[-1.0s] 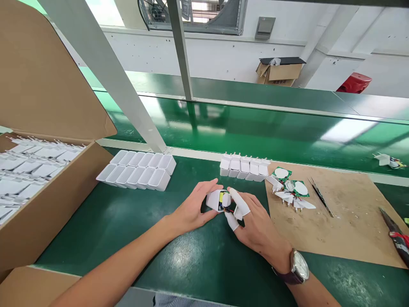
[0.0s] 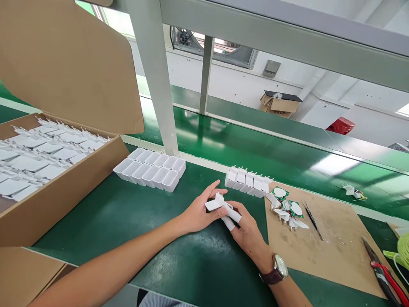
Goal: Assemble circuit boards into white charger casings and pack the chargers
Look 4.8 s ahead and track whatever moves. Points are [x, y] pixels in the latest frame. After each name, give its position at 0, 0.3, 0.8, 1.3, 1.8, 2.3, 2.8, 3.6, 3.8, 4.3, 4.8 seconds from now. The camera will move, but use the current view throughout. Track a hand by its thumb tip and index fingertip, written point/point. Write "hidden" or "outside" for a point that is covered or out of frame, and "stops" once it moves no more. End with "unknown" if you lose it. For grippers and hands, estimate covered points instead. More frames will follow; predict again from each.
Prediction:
white charger casing: [221, 207] [223, 209] [228, 207] [231, 208] [231, 207] [233, 207] [230, 208] [231, 210] [230, 211] stops
left hand: [225, 212]/[220, 181] [229, 226]/[220, 180] [228, 221]/[220, 178] [222, 210]/[221, 181] [222, 210]/[222, 184] [224, 212]/[219, 181] [220, 209]/[221, 183] [226, 219]/[222, 181] [230, 227]/[230, 192] [230, 230]/[233, 199] [231, 229]/[233, 200]
right hand: [227, 217]/[222, 205] [232, 219]/[225, 209] [236, 217]/[227, 206] [233, 214]/[228, 201] [232, 215]/[230, 202] [235, 216]/[228, 202] [231, 215]/[224, 202] [234, 213]/[231, 202] [237, 206]/[230, 204] [235, 208]/[226, 208] [235, 210]/[225, 210]

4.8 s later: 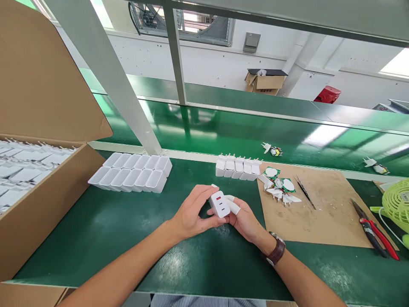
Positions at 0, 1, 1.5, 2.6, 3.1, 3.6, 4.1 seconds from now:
white charger casing: [220, 205] [221, 199] [222, 198] [218, 201] [211, 200] [211, 194] [211, 194]
circuit board with white plug cap: hidden [215, 197] [216, 196] [220, 184] [209, 192] stops
circuit board with white plug cap: [274, 151] [274, 151] [274, 151] [274, 151] [231, 142] [246, 132] [292, 181]
left hand: [223, 220]/[220, 191] [219, 222]/[207, 175] [221, 222]/[210, 179] [207, 206]/[202, 172] [226, 144]/[224, 137] [251, 139]/[248, 130] [289, 186]/[303, 176]
right hand: [224, 200]/[216, 202] [224, 207]/[216, 196] [226, 204]/[218, 194] [225, 200]/[219, 192] [221, 211]/[211, 199] [217, 208]/[213, 197] [220, 207]/[213, 195]

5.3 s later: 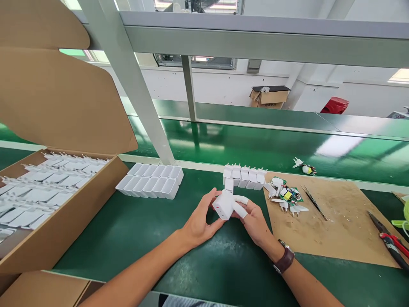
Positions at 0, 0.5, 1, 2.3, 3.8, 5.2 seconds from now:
white charger casing: [224, 206] [225, 211] [225, 211] [226, 222] [216, 173] [220, 178]
circuit board with white plug cap: [307, 169] [307, 169] [307, 169] [307, 169] [307, 169] [218, 138]
left hand: [223, 219]/[215, 190] [224, 222]/[215, 192] [225, 223]/[217, 193] [227, 233]/[227, 221] [222, 176]/[216, 173] [204, 136]/[205, 134]
right hand: [232, 206]/[226, 198] [228, 209]/[219, 209] [227, 210]/[219, 211] [221, 229]/[225, 195] [223, 223]/[222, 198] [228, 214]/[222, 205]

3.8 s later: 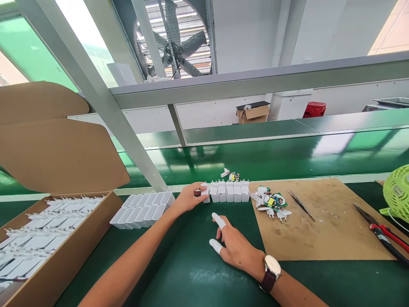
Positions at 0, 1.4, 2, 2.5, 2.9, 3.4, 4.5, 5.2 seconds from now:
circuit board with white plug cap: [233, 177] [198, 162] [209, 265] [211, 263] [215, 263] [226, 243] [226, 243] [225, 220]
white charger casing: [161, 215] [161, 215] [161, 215] [167, 220] [200, 220] [208, 223] stops
left hand: [210, 195]/[206, 193] [188, 161]/[189, 159] [196, 241]/[205, 225] [166, 227]/[166, 228] [198, 231]/[200, 231] [182, 246]/[188, 256] [174, 259]/[181, 272] [215, 236]/[214, 209]
right hand: [215, 243]/[211, 217] [219, 233]/[213, 224] [223, 229]/[215, 220] [207, 276]/[204, 250] [219, 276]/[207, 252] [228, 253]/[223, 236] [232, 251]/[224, 234] [235, 226]/[226, 207]

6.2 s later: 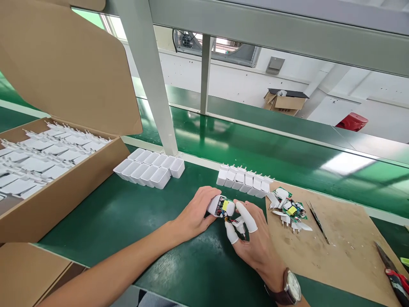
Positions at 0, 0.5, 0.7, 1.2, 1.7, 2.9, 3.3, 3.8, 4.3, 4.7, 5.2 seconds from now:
white charger casing: [215, 206] [215, 206] [216, 206] [216, 206] [223, 213] [228, 210] stops
left hand: [218, 212]/[222, 195] [218, 213]/[223, 194] [218, 213]/[223, 194] [219, 213]/[224, 194] [224, 221]/[230, 203] [224, 219]/[216, 181] [217, 201]/[215, 180] [217, 198]/[216, 183] [217, 198]/[216, 185] [216, 201]/[216, 185] [216, 202]/[217, 187]
right hand: [234, 222]/[236, 203] [235, 222]/[234, 203] [235, 221]/[234, 203] [236, 221]/[235, 202] [236, 221]/[234, 204] [235, 217]/[228, 206] [231, 216]/[226, 204] [229, 217]/[223, 206] [229, 217]/[228, 203] [231, 220]/[223, 209] [230, 220]/[223, 212]

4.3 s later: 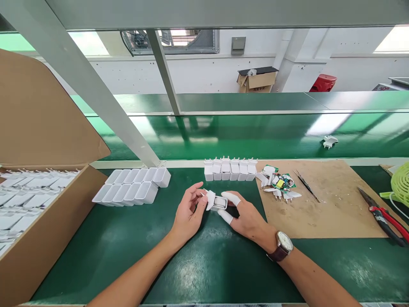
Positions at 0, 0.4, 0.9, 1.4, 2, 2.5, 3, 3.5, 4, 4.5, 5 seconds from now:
white charger casing: [220, 203] [220, 205] [221, 206] [222, 205] [218, 210] [218, 212] [217, 211] [218, 211] [218, 202] [215, 204] [220, 205]
left hand: [206, 197]/[203, 184] [206, 200]/[202, 185] [207, 201]/[204, 186] [207, 201]/[204, 186] [225, 229]/[211, 193] [223, 234]/[210, 194] [224, 233]/[210, 194] [225, 231]/[212, 194] [222, 223]/[200, 183] [222, 216]/[207, 186] [221, 220]/[207, 184]
right hand: [223, 211]/[218, 198] [227, 212]/[216, 204] [225, 213]/[217, 208] [223, 213]/[221, 199] [222, 204]/[214, 205] [221, 205]/[212, 206] [220, 207]/[211, 208] [222, 204]/[215, 203] [225, 210]/[216, 202] [225, 199]/[221, 197] [221, 210]/[225, 201]

